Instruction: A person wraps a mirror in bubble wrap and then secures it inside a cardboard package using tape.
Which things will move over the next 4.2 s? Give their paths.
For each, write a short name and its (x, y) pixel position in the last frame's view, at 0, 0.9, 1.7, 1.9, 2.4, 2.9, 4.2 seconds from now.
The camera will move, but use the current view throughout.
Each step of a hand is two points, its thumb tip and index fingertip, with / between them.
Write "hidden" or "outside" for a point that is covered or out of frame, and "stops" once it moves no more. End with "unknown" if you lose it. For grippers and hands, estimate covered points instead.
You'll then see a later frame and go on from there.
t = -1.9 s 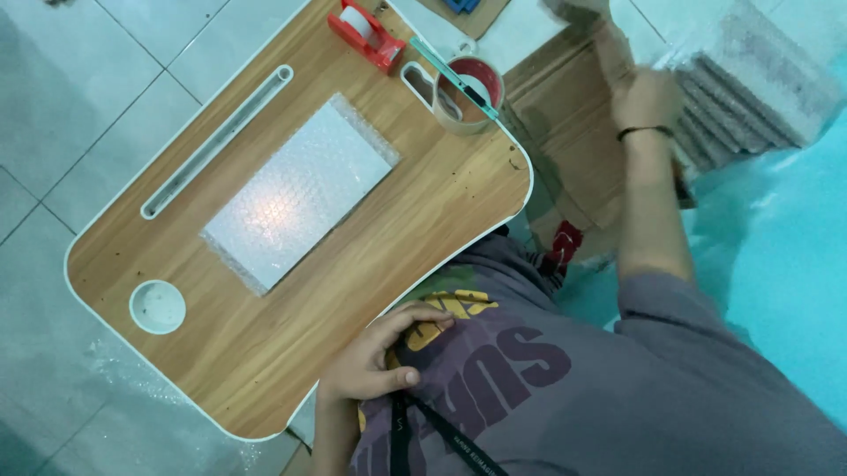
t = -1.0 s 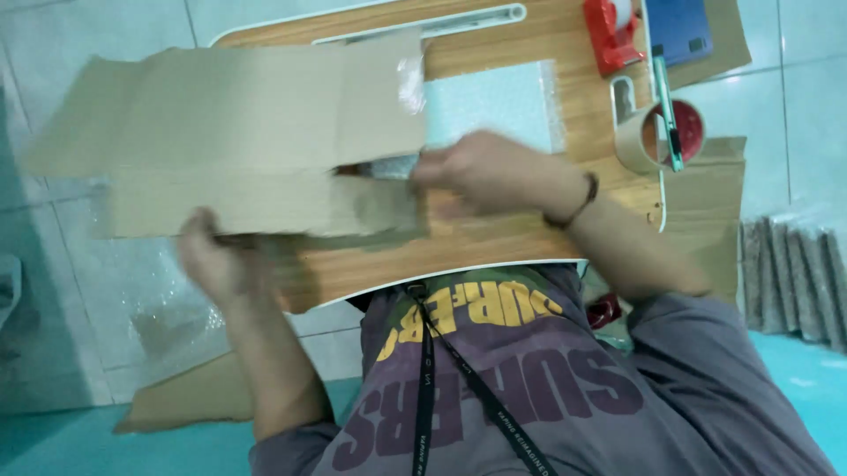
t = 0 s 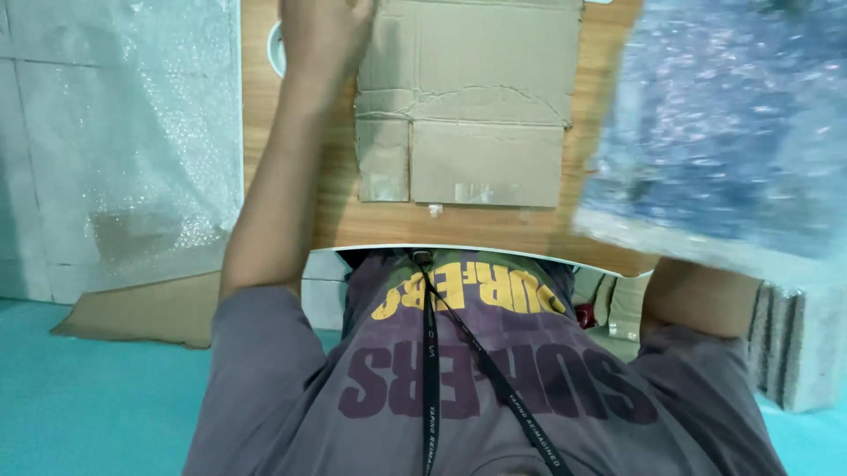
brown printed cardboard sheet: (466, 82) (477, 122) (477, 122) (477, 122) (477, 122) (477, 122) (499, 149)
bubble-wrapped mirror: (735, 126) (472, 90) (477, 71) (476, 63) (480, 64) (483, 76) (503, 20)
left hand: outside/(362, 0) (412, 138)/(414, 134) (414, 112)/(408, 69) (407, 103)/(400, 64) (408, 103)/(389, 51) (409, 118)/(394, 76) (439, 155)/(436, 146)
right hand: (815, 103)/(791, 88) (519, 135)/(536, 65) (523, 127)/(559, 58) (529, 114)/(574, 58) (540, 116)/(587, 55) (549, 129)/(580, 84) (570, 169)/(574, 156)

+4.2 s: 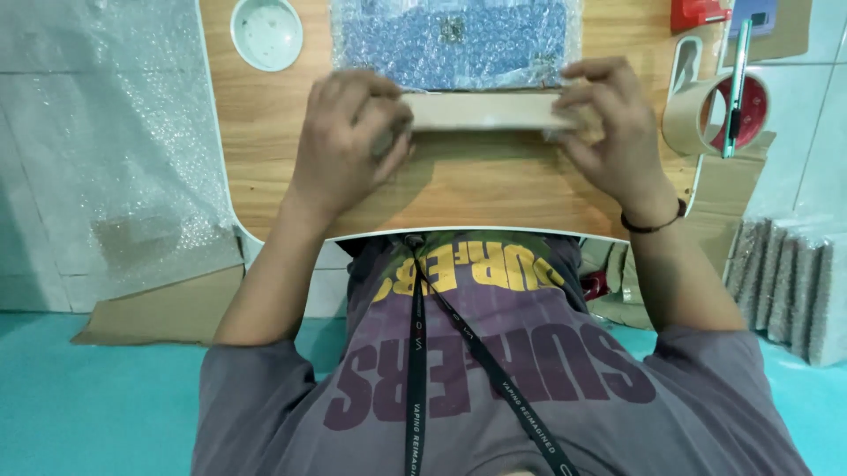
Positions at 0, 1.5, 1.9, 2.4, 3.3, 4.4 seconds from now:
brown printed cardboard sheet: (466, 111) (458, 11) (463, 9) (466, 10) (463, 1) outside
left hand: (408, 121)/(402, 111) outside outside outside (307, 60)/(340, 3) (353, 9)/(334, 14)
right hand: (558, 124)/(562, 108) outside outside outside outside outside

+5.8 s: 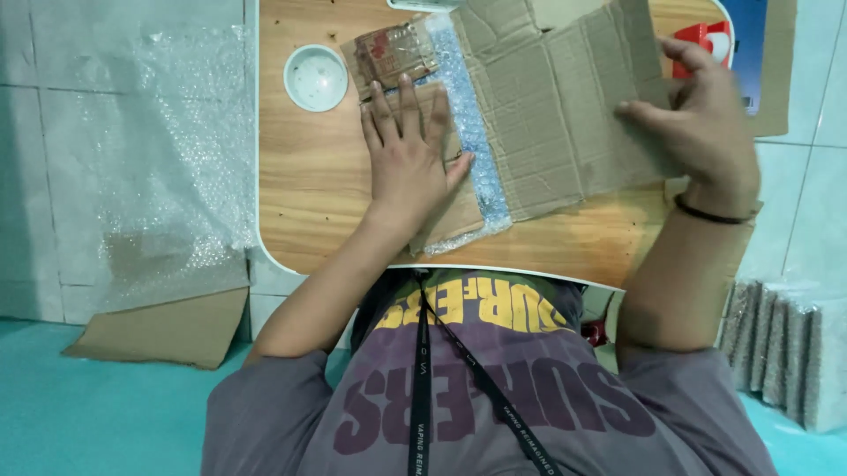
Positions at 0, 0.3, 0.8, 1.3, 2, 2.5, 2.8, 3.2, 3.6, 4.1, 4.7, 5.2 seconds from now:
brown printed cardboard sheet: (510, 126) (444, 146) (423, 135) (420, 140) (419, 133) (433, 127) (480, 124) (511, 130) (536, 153) (536, 118) (527, 124) (514, 133)
left hand: (472, 151)/(440, 84) (462, 151)/(436, 87) (434, 145)/(404, 97) (357, 148)/(359, 119) (408, 157)/(328, 102) (413, 152)/(330, 102) (429, 146)/(423, 141) (453, 154)/(445, 159) (517, 237)/(514, 202) (463, 172)/(450, 141) (445, 153)/(449, 126) (434, 126)/(441, 158)
right hand: (625, 116)/(654, 42) (565, 126)/(505, 105) (450, 125)/(453, 63) (442, 129)/(446, 70) (443, 123)/(463, 56) (453, 131)/(463, 103) (509, 118)/(524, 93) (532, 133)/(535, 112) (551, 165)/(536, 133) (538, 153)/(564, 118) (515, 163)/(543, 136) (502, 173)/(526, 148)

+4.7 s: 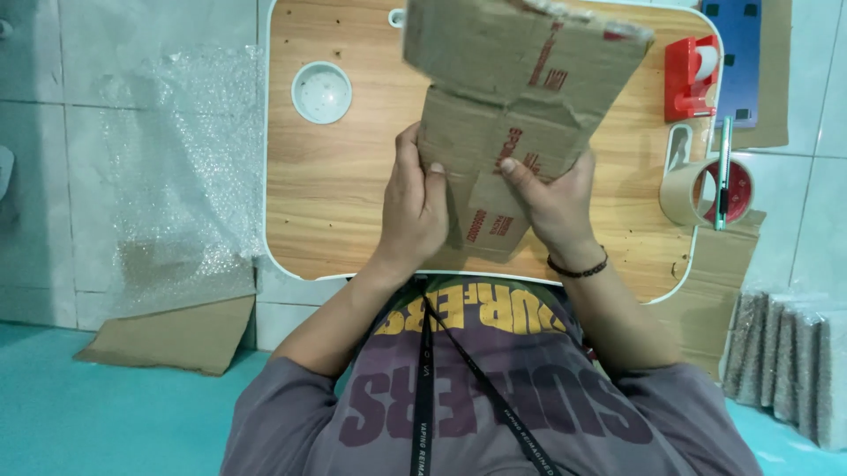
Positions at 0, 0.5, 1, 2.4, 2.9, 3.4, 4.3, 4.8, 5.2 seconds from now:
brown printed cardboard sheet: (513, 130) (501, 138) (492, 138) (470, 205) (476, 173) (455, 159) (445, 169) (447, 166) (445, 161)
left hand: (435, 158)/(440, 133) (423, 132)/(433, 163) (411, 108)/(429, 148) (464, 226)/(465, 155) (486, 139)/(474, 150) (481, 160)/(486, 153) (464, 198)/(477, 188) (465, 204)/(468, 199) (461, 226)/(462, 180)
right hand: (505, 167)/(531, 141) (492, 177)/(515, 153) (483, 184)/(504, 158) (540, 204)/(589, 144) (558, 180)/(578, 162) (544, 178)/(547, 163) (525, 195)/(515, 179) (506, 210)/(509, 188) (507, 225)/(523, 175)

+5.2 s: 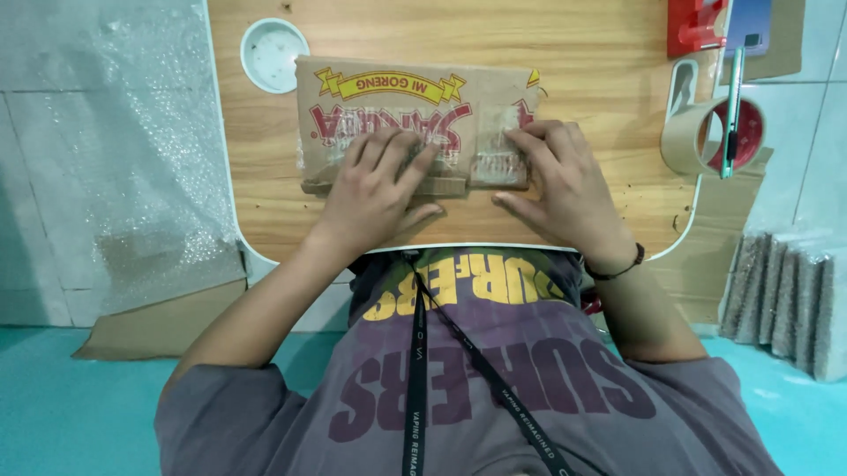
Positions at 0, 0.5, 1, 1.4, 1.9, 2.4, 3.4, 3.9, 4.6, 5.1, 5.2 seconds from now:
brown printed cardboard sheet: (418, 127) (420, 130) (419, 131) (427, 126) (446, 131) (489, 93) (465, 92) (456, 74) (455, 58) (490, 66) (501, 62)
bubble-wrapped mirror: hidden hidden hidden hidden hidden (444, 92) (423, 100) (411, 80) (410, 58) (462, 48) (470, 48)
left hand: (442, 198)/(438, 147) (429, 200)/(417, 175) (427, 179)/(415, 180) (447, 199)/(425, 175) (431, 126)/(430, 95) (342, 66)/(337, 35) (393, 111)/(356, 62) (416, 119)/(341, 67) (388, 43)/outside outside outside
right hand: (492, 193)/(506, 136) (494, 191)/(517, 138) (499, 187)/(535, 132) (505, 187)/(536, 127) (565, 159)/(560, 169) (586, 104)/(645, 24) (488, 150)/(490, 94) (428, 137)/(431, 71) (422, 153)/(431, 75) (759, 1)/outside outside

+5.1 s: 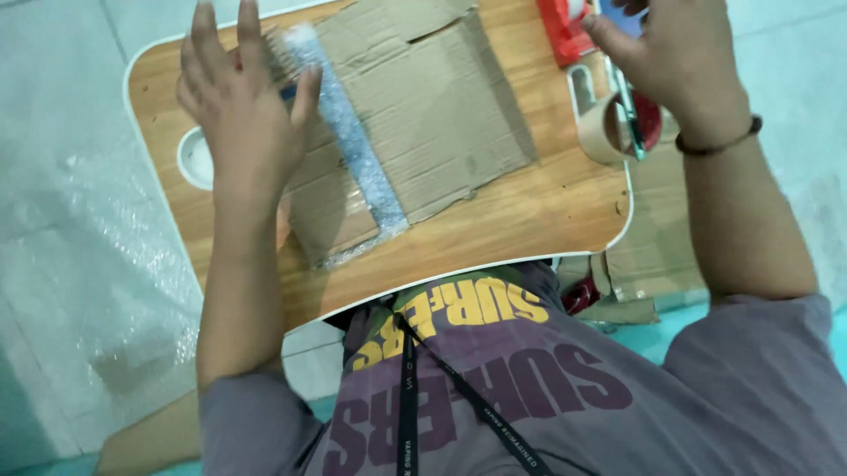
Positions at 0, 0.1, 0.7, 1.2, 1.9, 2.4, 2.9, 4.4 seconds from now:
brown printed cardboard sheet: (394, 130) (403, 124) (418, 147) stops
bubble-wrapped mirror: (347, 132) (355, 130) (386, 184) stops
red tape dispenser: (566, 29) (566, 29) (494, 77) (439, 110) (429, 101) (431, 108) (428, 106) (426, 102)
left hand: (316, 68)/outside (302, 46)/outside (381, 175)/(348, 114) (367, 126)/(319, 79) (404, 126)/(394, 86) (402, 128)/(395, 88) (397, 126)/(394, 91) (398, 124)/(389, 85)
right hand: (594, 22)/(621, 7) (589, 16)/outside (483, 97)/(499, 41) (448, 146)/(441, 87) (448, 115)/(449, 85) (451, 95)/(466, 91) (475, 84)/(479, 101) (470, 107)/(477, 54)

